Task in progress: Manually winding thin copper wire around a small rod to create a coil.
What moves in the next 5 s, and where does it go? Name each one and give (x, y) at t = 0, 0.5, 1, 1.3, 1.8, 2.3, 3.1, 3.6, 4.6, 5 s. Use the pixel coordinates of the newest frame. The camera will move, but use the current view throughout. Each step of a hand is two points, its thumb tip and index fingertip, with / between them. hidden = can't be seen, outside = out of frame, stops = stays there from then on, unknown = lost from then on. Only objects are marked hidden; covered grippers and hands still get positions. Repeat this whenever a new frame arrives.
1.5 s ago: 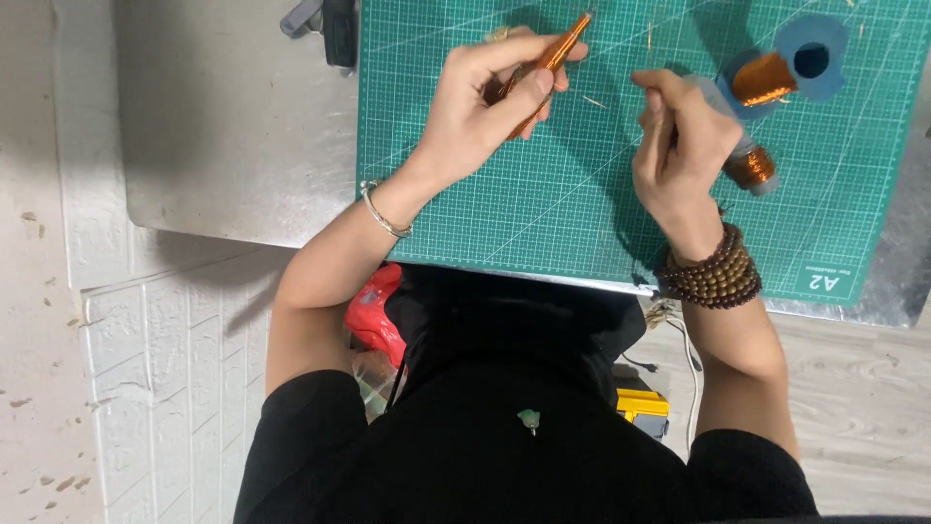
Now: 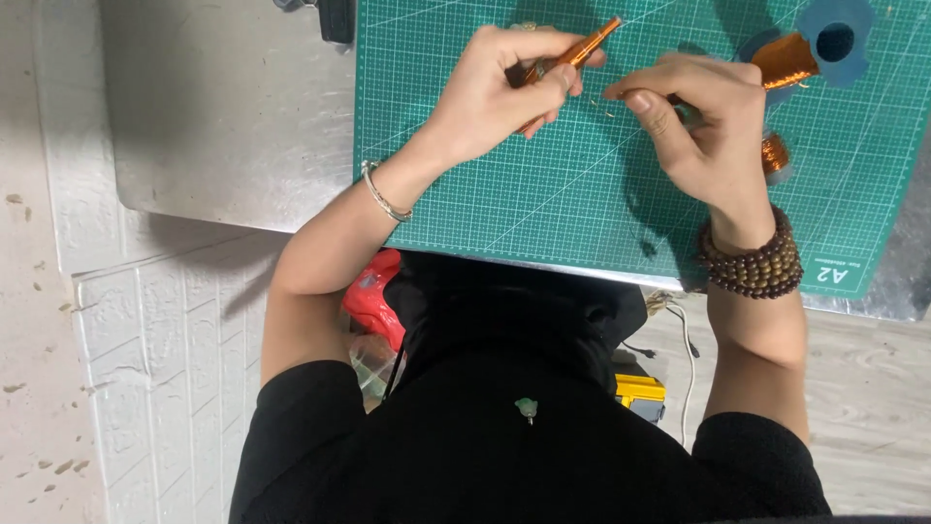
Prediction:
copper-wound rod with metal bands: (567, 63) (557, 81) (574, 91) (588, 93) (585, 96) (579, 94) (568, 102) (579, 101) (566, 111) (561, 117)
short thin copper wire piece: (605, 100) (603, 96) (631, 105) (646, 109) (649, 97) (649, 95) (635, 109) (637, 116) (602, 109) (601, 111)
left hand: (577, 72)/(605, 63) (576, 57)/(610, 48) (572, 118)/(623, 35) (592, 123)/(626, 40) (581, 91)/(620, 28) (579, 79)/(617, 37) (589, 85)/(626, 40) (601, 120)/(629, 57) (583, 85)/(597, 65) (587, 86)/(597, 72)
right hand: (629, 94)/(607, 96) (617, 96)/(596, 115) (649, 100)/(623, 122) (664, 104)/(640, 124) (671, 94)/(645, 113) (669, 89)/(643, 109) (652, 104)/(627, 123) (654, 114)/(627, 128) (632, 120)/(611, 112) (626, 117)/(605, 102)

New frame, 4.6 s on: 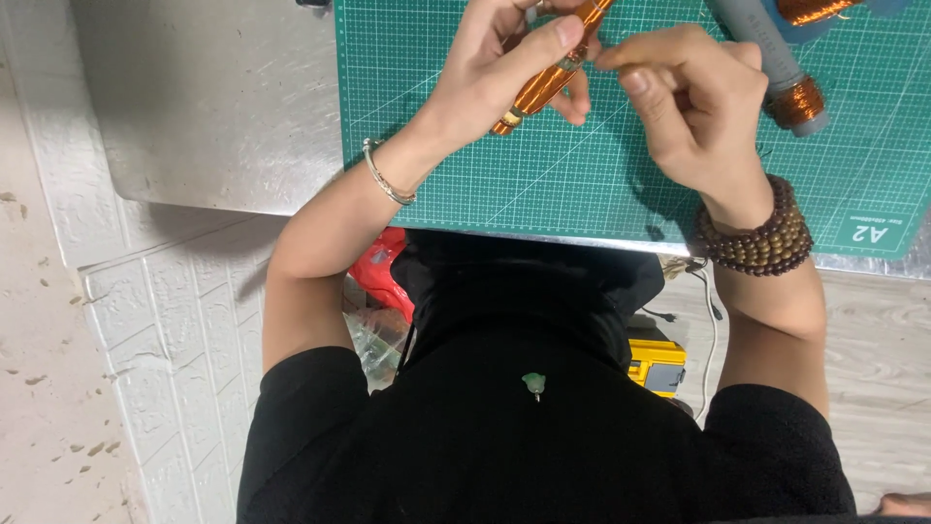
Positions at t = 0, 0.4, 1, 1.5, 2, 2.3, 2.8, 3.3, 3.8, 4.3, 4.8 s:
copper-wound rod with metal bands: (556, 67) (552, 74) (553, 72) (561, 68) (567, 57) (565, 52) (563, 58) (562, 56) (567, 43) (567, 36) (573, 43)
short thin copper wire piece: (596, 61) (596, 64) (595, 68) (597, 70) (588, 63) (596, 61) (608, 58) (613, 43) (619, 26) (615, 20) (618, 29)
left hand: (573, 34)/(590, 10) (579, 35)/(591, 18) (579, 39)/(580, 27) (589, 44)/(581, 40) (596, 33)/(572, 43) (596, 28)/(573, 40) (595, 31)/(569, 44) (592, 28)/(571, 42) (597, 41)/(570, 40) (599, 36)/(572, 37) (603, 44)/(581, 45)
right hand: (632, 73)/(610, 64) (625, 68)/(600, 53) (603, 77)/(610, 73) (604, 69)/(611, 72) (594, 63)/(599, 60) (591, 62)/(593, 57) (617, 56)/(617, 60) (634, 45)/(636, 26) (630, 25)/(633, 22) (611, 24)/(627, 37) (617, 29)/(627, 41)

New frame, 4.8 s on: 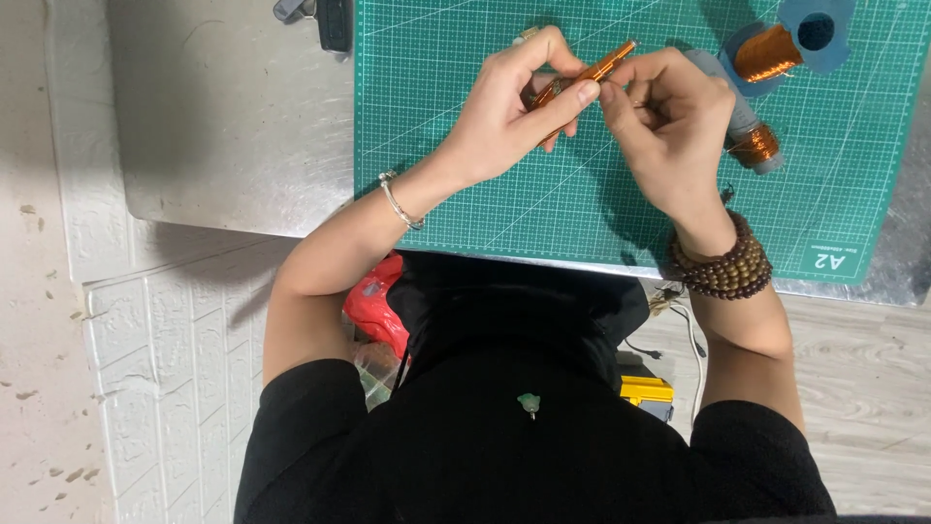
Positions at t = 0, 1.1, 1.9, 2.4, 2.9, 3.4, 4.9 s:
copper-wound rod with metal bands: (569, 90) (573, 88) (557, 102) stops
short thin copper wire piece: (604, 82) (604, 91) (583, 110) hidden hidden hidden hidden
left hand: (593, 92)/(575, 92) (583, 74)/(571, 86) stops
right hand: (603, 81)/(611, 91) (614, 95)/(619, 102) (586, 106)/(598, 100) (570, 103)/(585, 96) (575, 102)/(586, 96) (578, 92)/(583, 91) (581, 94)/(590, 96)

